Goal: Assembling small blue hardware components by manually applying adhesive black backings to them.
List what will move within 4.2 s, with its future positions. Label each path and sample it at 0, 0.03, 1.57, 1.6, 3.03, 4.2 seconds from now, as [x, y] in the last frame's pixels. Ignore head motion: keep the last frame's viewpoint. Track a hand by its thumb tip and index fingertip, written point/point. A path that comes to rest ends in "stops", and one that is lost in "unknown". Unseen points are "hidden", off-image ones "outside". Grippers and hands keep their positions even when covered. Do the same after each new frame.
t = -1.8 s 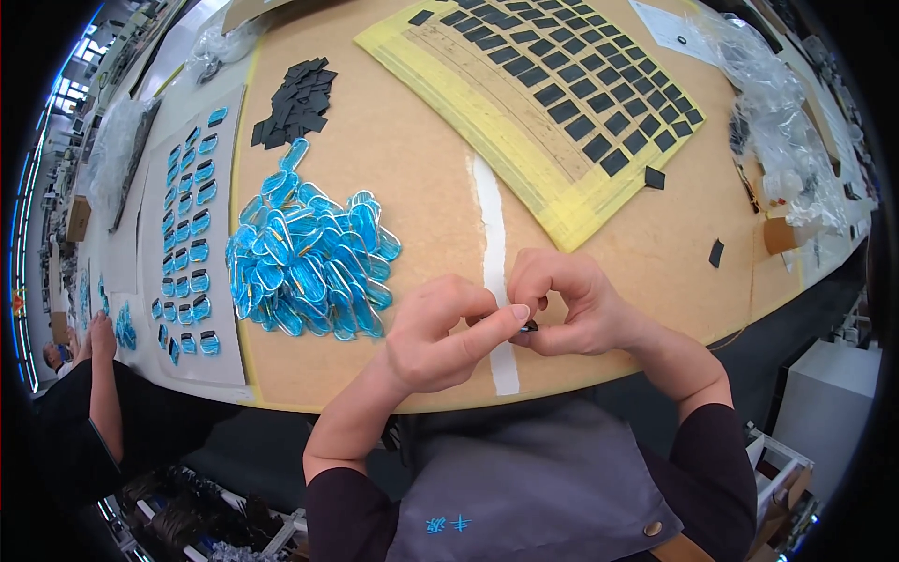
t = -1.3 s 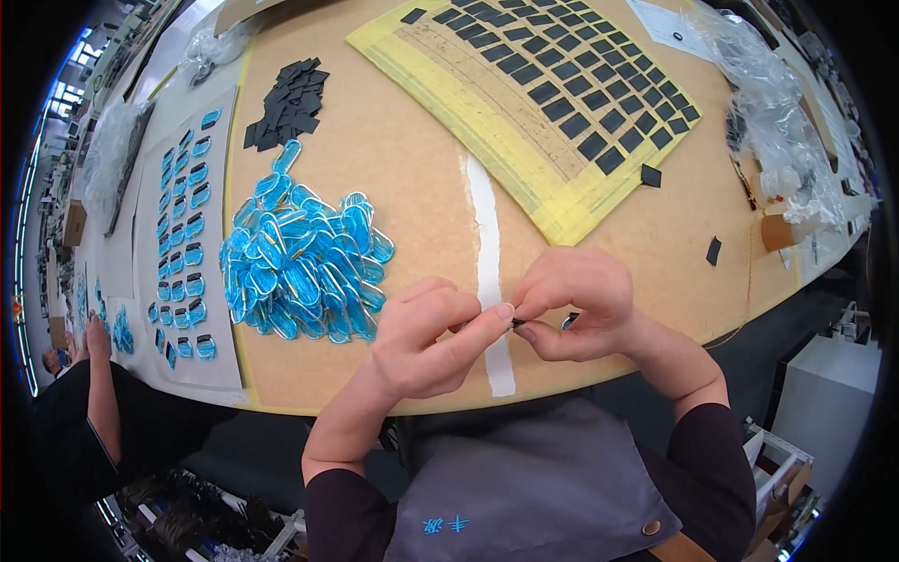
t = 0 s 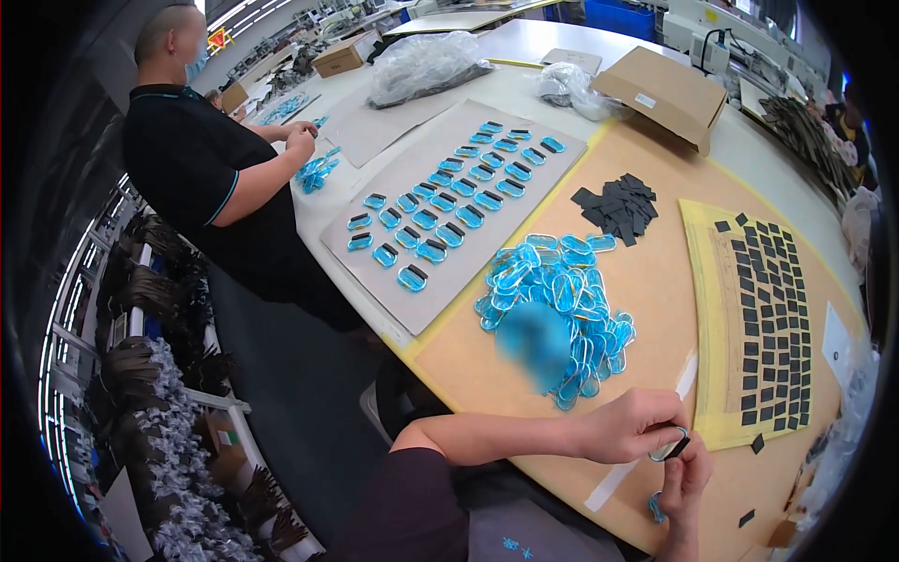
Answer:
blue oval metal plate: hidden hidden hidden hidden [665, 441] [706, 432]
left hand: [673, 435]/[677, 429] [673, 434]/[676, 428] [577, 196]/[577, 191] [596, 210]/[596, 205] [670, 425]/[676, 416] [686, 431]/[695, 421]
right hand: [668, 457]/[675, 463] [668, 457]/[674, 463] [661, 451]/[665, 457] [656, 454]/[660, 459] [675, 447]/[677, 443] [709, 446]/[705, 440]

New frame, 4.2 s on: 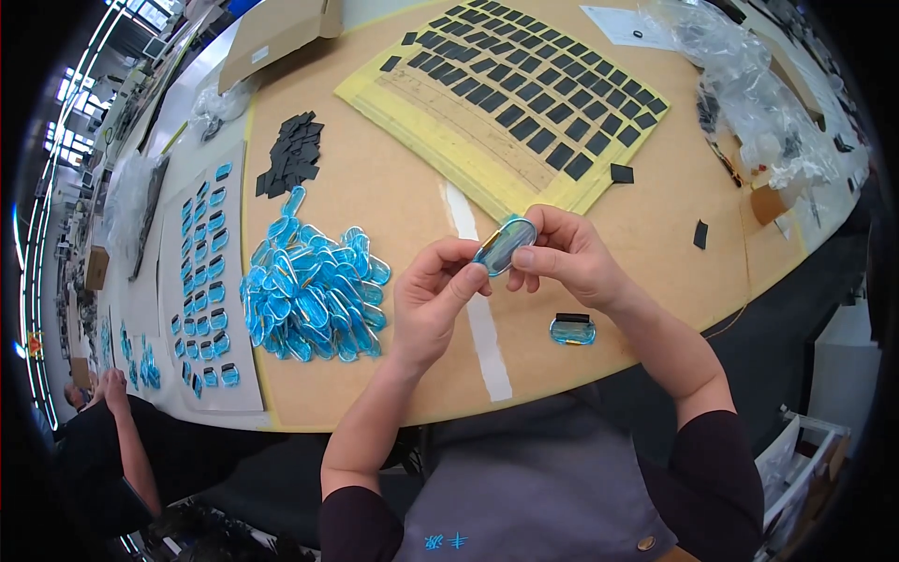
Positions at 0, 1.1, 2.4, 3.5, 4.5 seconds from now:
blue oval metal plate: [504, 246] [479, 252] [464, 265] [471, 270] [481, 283]
black rectangular adhesive backing: [621, 174] [621, 174] [626, 171] [492, 255] [493, 291]
left hand: [477, 270]/[481, 249] [458, 257]/[468, 240] [442, 255]/[454, 258] [458, 258]/[468, 257] [479, 287]/[477, 255]
right hand: [522, 254]/[517, 251] [511, 257]/[511, 248] [631, 177]/[629, 163] [499, 269]/[507, 263] [506, 296]/[508, 293]

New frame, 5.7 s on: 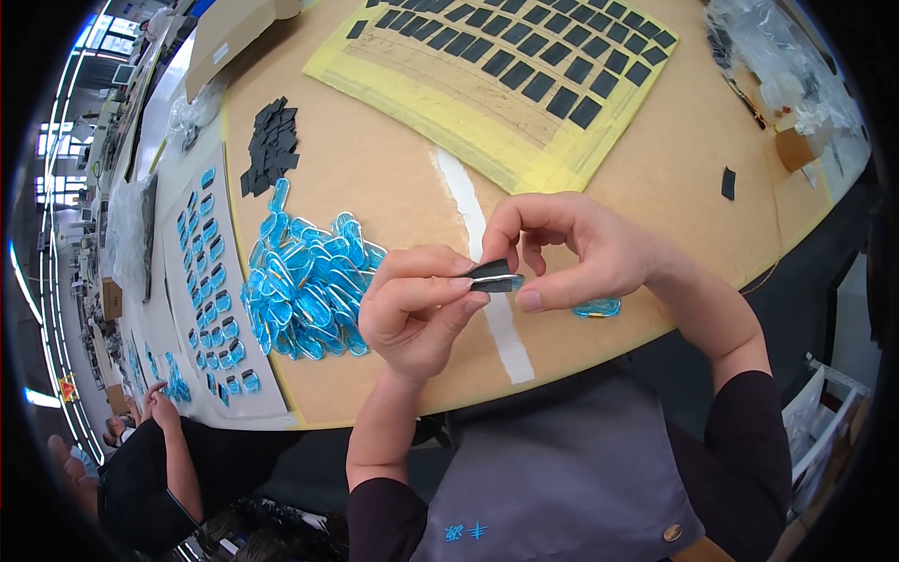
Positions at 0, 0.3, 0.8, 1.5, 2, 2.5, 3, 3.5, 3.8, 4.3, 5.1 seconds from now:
blue oval metal plate: [497, 282] [490, 276] [488, 271] [484, 275] [484, 281] [482, 282] [484, 283] [489, 289] [490, 293] [493, 300] [500, 288]
black rectangular adhesive backing: [489, 273] [481, 268] [478, 260] [485, 259] [484, 258] [481, 258] [482, 259] [487, 266] [490, 271] [498, 279] [507, 269]
left hand: [492, 296]/[469, 287] [482, 291]/[456, 288] [475, 286]/[449, 282] [478, 285]/[457, 270] [473, 280]/[456, 272] [475, 279]/[456, 273] [474, 276]/[453, 273] [481, 285]/[459, 279] [485, 288]/[462, 283] [492, 291]/[468, 287] [499, 296]/[477, 274]
right hand: [518, 301]/[507, 276] [505, 283]/[504, 271] [502, 288]/[495, 267] [508, 277]/[503, 260] [502, 272]/[496, 256] [504, 268]/[495, 255] [504, 266]/[495, 254] [506, 272]/[499, 262] [509, 277]/[500, 264] [511, 287]/[505, 271] [523, 272]/[523, 262]

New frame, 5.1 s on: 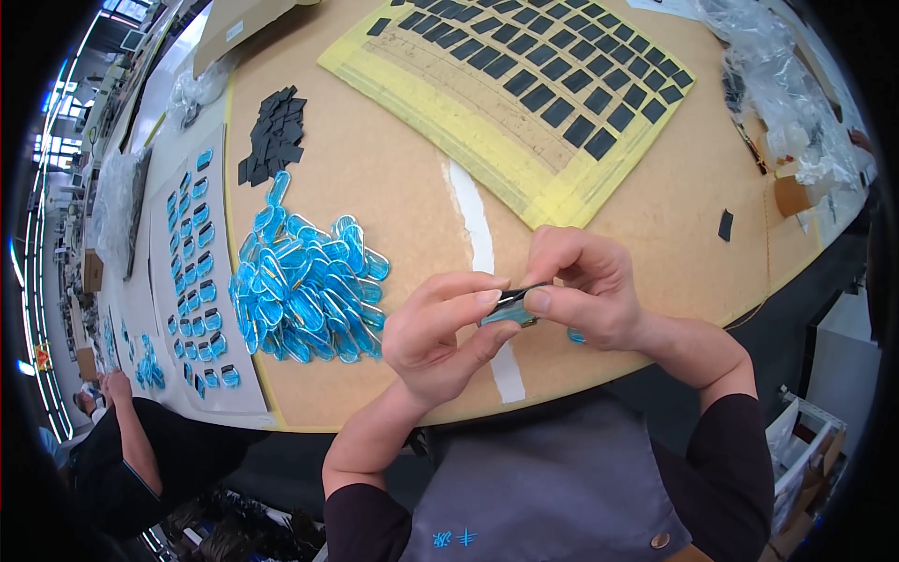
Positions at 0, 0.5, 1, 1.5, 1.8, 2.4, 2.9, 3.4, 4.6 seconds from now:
right hand: [532, 300]/[534, 290] [539, 290]/[541, 277] [517, 307]/[514, 293] [514, 308]/[513, 292] [517, 313]/[514, 299] [529, 296]/[525, 286] [529, 296]/[528, 284] [525, 297]/[524, 285] [515, 311]/[516, 298]

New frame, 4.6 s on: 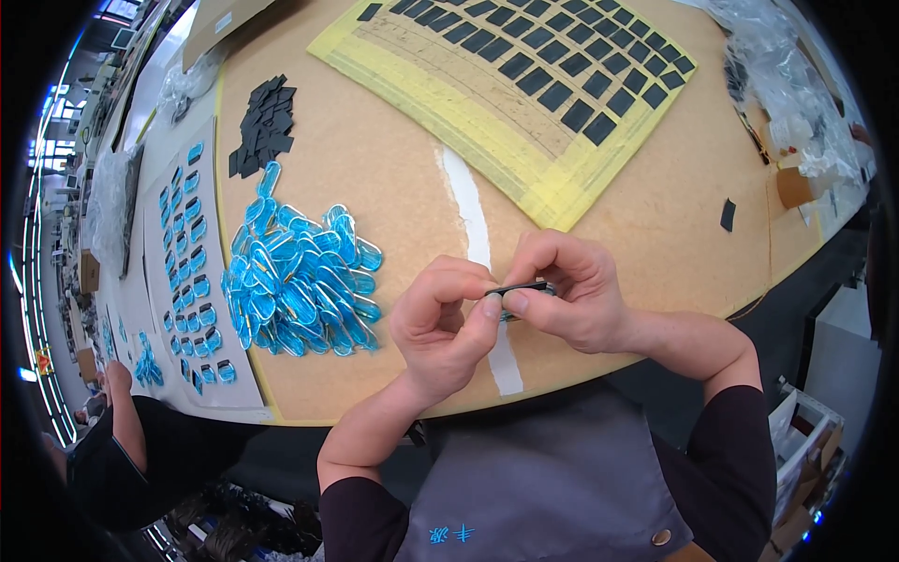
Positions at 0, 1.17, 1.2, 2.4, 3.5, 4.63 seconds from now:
blue oval metal plate: [514, 305] [490, 314] [489, 314] [477, 315] [486, 315] [495, 325]
black rectangular adhesive backing: [518, 288] [512, 312] [510, 313] [500, 309] [506, 300] [518, 332]
left hand: [497, 303]/[489, 289] [490, 291]/[491, 298] [489, 291]/[492, 299] [477, 282]/[485, 303] [468, 272]/[494, 314] [493, 282]/[510, 323]
right hand: [513, 302]/[514, 289] [513, 294]/[527, 300] [513, 299]/[528, 306] [500, 314]/[531, 322] [511, 331]/[540, 340] [519, 301]/[536, 327]

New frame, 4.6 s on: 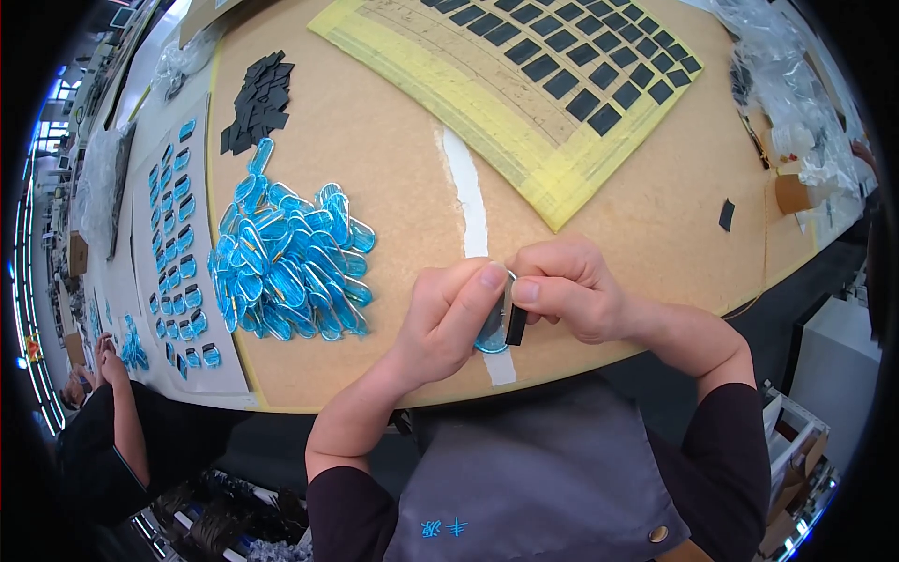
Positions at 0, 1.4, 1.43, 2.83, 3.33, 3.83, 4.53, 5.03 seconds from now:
blue oval metal plate: [493, 312] [513, 267] [511, 268] hidden hidden hidden hidden hidden
black rectangular adhesive backing: [517, 320] [513, 246] [512, 246] hidden hidden hidden hidden hidden
blue oval metal plate: hidden hidden hidden hidden hidden [373, 192] [486, 236] [492, 246]
small bunch of blue oval plates: hidden hidden hidden hidden hidden [397, 160] [416, 150] [416, 150]
left hand: [493, 267]/[507, 311] [471, 255]/[470, 245] [477, 257]/[477, 246] [200, 157]/[198, 158] [295, 197]/[294, 183] [369, 177]/[361, 174] [437, 196]/[455, 210] [434, 218]/[463, 226]
right hand: [520, 288]/[535, 315] [546, 241]/[552, 255] [547, 236]/[551, 254] [523, 201]/[519, 202] [535, 217]/[531, 217] [519, 229]/[513, 227] [526, 238]/[515, 234] [544, 242]/[526, 238]

